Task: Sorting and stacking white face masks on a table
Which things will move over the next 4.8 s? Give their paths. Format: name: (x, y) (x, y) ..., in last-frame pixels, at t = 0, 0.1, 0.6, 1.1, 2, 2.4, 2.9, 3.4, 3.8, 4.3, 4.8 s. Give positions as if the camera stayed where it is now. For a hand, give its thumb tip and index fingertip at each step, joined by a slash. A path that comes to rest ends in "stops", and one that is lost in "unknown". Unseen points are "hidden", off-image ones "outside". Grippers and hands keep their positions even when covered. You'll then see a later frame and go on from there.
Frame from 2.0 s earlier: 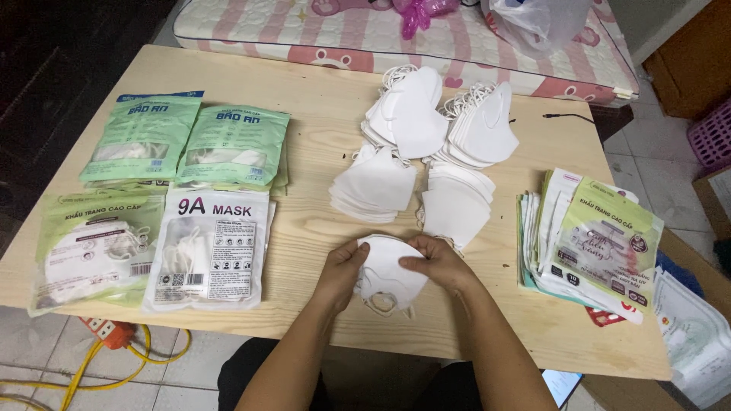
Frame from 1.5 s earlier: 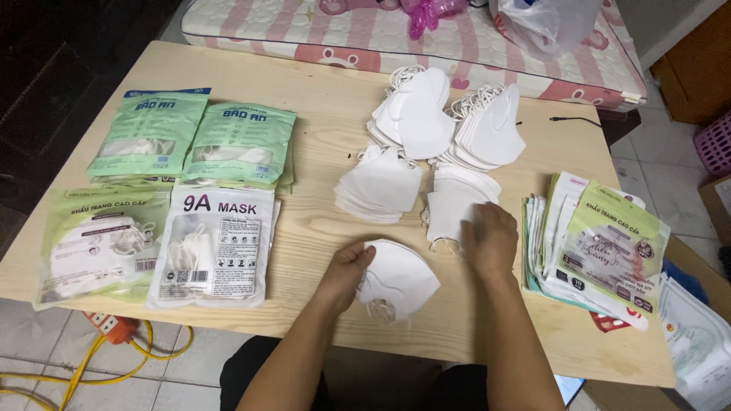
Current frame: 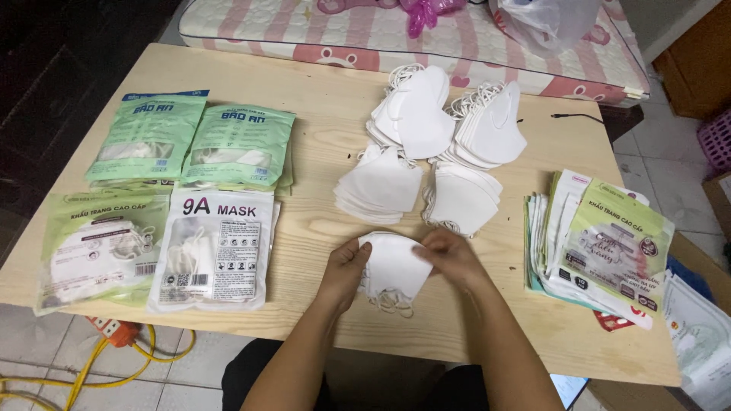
small bunch of white masks: hidden (462, 197) (454, 208) (437, 245) (402, 261) (404, 263) hidden hidden hidden hidden hidden
small bunch of white masks: hidden hidden hidden hidden hidden hidden (460, 191) (452, 204) (454, 245) (410, 265) (406, 265)
right hand: (413, 250)/(423, 242) (448, 226)/(457, 222) (476, 212)/(485, 210) (455, 237)/(457, 226) (429, 247)/(428, 243) (424, 249)/(424, 247) (455, 211)/(460, 210) (469, 205)/(479, 196) (484, 241)/(486, 227) (428, 250)/(429, 243) (422, 252)/(425, 245)

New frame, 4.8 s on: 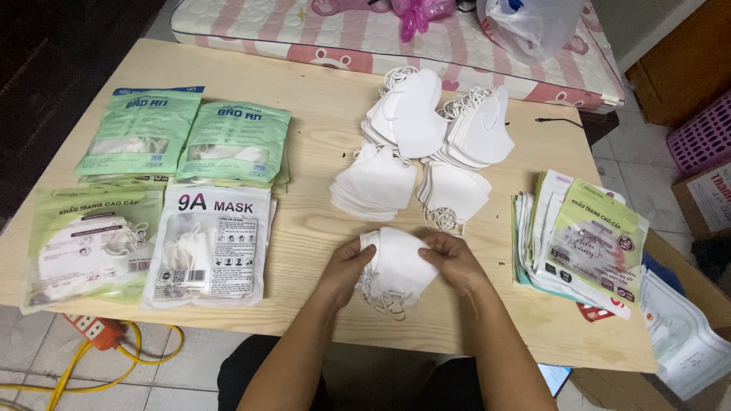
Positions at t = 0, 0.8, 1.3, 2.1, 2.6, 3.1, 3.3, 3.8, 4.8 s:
small bunch of white masks: hidden (457, 192) (450, 192) (448, 235) (459, 231) (406, 262) (408, 260) (407, 267) hidden
white face mask: hidden hidden hidden hidden hidden (449, 220) (449, 220) (449, 220) (465, 221)
left hand: (377, 244)/(381, 237) (380, 248)/(383, 240) (378, 252)/(382, 230) (378, 262)/(383, 242) (376, 263)/(384, 246) (382, 243)/(385, 244) (374, 239)/(381, 244) (380, 242)/(386, 249) (370, 242)/(377, 239)
right hand: (419, 251)/(421, 245) (418, 247)/(420, 234) (457, 201)/(480, 184) (474, 228)/(474, 221) (495, 221)/(494, 216) (422, 245)/(422, 238) (432, 244)/(431, 235) (424, 252)/(424, 246) (486, 218)/(487, 214)

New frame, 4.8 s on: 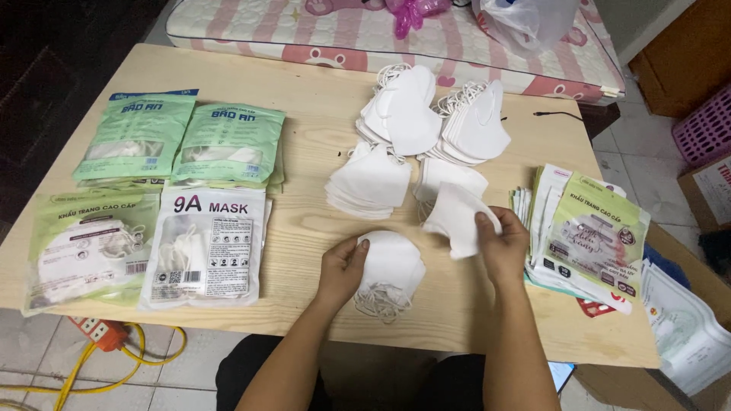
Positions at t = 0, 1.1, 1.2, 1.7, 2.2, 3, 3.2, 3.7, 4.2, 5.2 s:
small bunch of white masks: (452, 179) (444, 185) (441, 186) (453, 198) (410, 265) (427, 260) (401, 268) hidden hidden hidden
small bunch of white masks: hidden hidden hidden hidden hidden hidden (449, 185) (446, 179) (443, 194) (445, 221)
left hand: (364, 243)/(371, 240) (375, 244)/(384, 241) (376, 243)/(385, 244) (373, 247)/(382, 246) (373, 244)/(383, 242) (374, 245)/(383, 242) (371, 242)/(383, 241) (381, 248)/(386, 245) (382, 252)/(387, 247) (378, 265)/(390, 256)
right hand: (481, 217)/(482, 212) (455, 191)/(472, 180) (450, 193)/(474, 175) (480, 199)/(485, 192) (435, 255)/(438, 246) (445, 247)/(446, 242) (422, 253)/(423, 251) (440, 208)/(447, 192) (444, 232)/(440, 222) (474, 215)/(479, 208)

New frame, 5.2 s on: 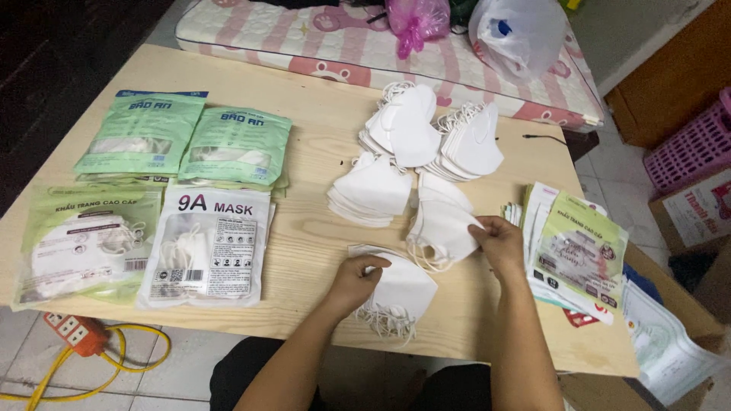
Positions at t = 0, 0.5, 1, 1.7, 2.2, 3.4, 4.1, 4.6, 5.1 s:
small bunch of white masks: (443, 232) (449, 238) (418, 271) (414, 272) (402, 269) hidden hidden hidden hidden
white face mask: hidden hidden (444, 225) (444, 225) (444, 225) (406, 270) hidden hidden hidden
small bunch of white masks: hidden hidden (448, 196) (448, 196) (448, 196) (448, 196) (439, 194) (432, 221) (438, 225)
left hand: (378, 273)/(390, 264) (377, 271)/(386, 259) (372, 247)/(380, 256) (379, 251)/(387, 252) (376, 253)/(383, 251) stops
right hand: (470, 228)/(475, 222) (475, 236)/(477, 230) (439, 256)/(440, 250) (439, 261)/(441, 257) (429, 250)/(428, 244) (415, 260)/(419, 250) (434, 219)/(435, 210) (444, 226)/(447, 211) (460, 216)/(463, 210)

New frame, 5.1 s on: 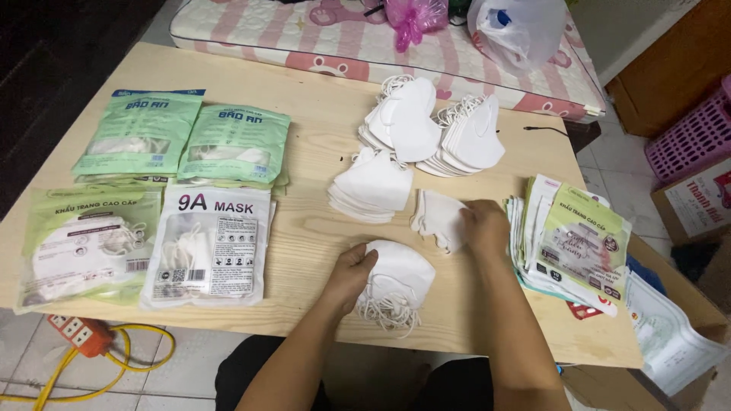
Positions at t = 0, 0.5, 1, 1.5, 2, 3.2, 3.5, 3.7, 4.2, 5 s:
stack of white face masks: (395, 281) (393, 284) (401, 283) (401, 282) (400, 282) (390, 291) (400, 288) (396, 287) (399, 285) (439, 222)
small bunch of white masks: (441, 219) (415, 269) hidden hidden hidden hidden hidden hidden hidden hidden
white face mask: hidden (440, 214) (440, 214) (436, 218) (454, 214) (423, 269) (406, 277) (398, 268) (340, 226) (376, 257)
left hand: (373, 249)/(381, 246) (375, 248)/(384, 246) (376, 251)/(384, 249) (376, 252)/(383, 251) (376, 252)/(383, 251) (378, 260)/(388, 253) (386, 252)/(388, 254) (374, 251)/(374, 245) (305, 218)/(311, 212) (350, 234)/(360, 234)
right hand: (463, 210)/(466, 204) (434, 253)/(434, 247) (441, 234)/(439, 230) (449, 219)/(458, 208) (474, 214)/(482, 205) (437, 255)/(439, 249) (415, 262)/(417, 257) (430, 246)/(428, 241) (395, 284)/(398, 257) (437, 240)/(439, 208)

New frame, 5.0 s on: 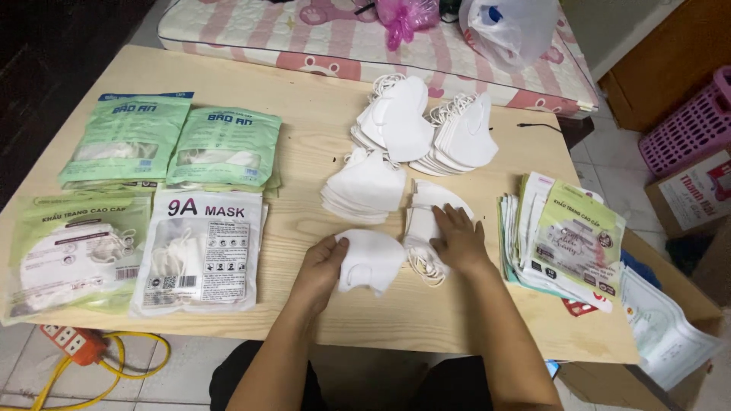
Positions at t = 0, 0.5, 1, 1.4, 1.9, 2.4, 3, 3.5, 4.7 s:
white face mask: (370, 259) (373, 266) (359, 252) (378, 278) (376, 276) (385, 285) (388, 289) (382, 272) (382, 280)
white face mask: hidden (430, 236) (427, 268) (392, 280) (387, 273) (395, 288) (395, 293) hidden hidden
white face mask: hidden hidden hidden hidden hidden hidden (435, 234) (423, 243) (396, 284)
left hand: (344, 237)/(354, 236) (350, 245)/(362, 247) (347, 244)/(353, 230) (361, 252)/(378, 250) (363, 250)/(377, 251) (371, 254)/(384, 259) (375, 261)/(385, 257) (363, 249)/(371, 238) (372, 255)/(381, 248)
right hand: (433, 241)/(433, 208) (431, 233)/(435, 222) (439, 256)/(442, 245) (396, 260)/(397, 250) (402, 256)/(403, 249) (392, 266)/(393, 258) (384, 262)/(388, 256) (429, 241)/(445, 221) (390, 262)/(390, 261)

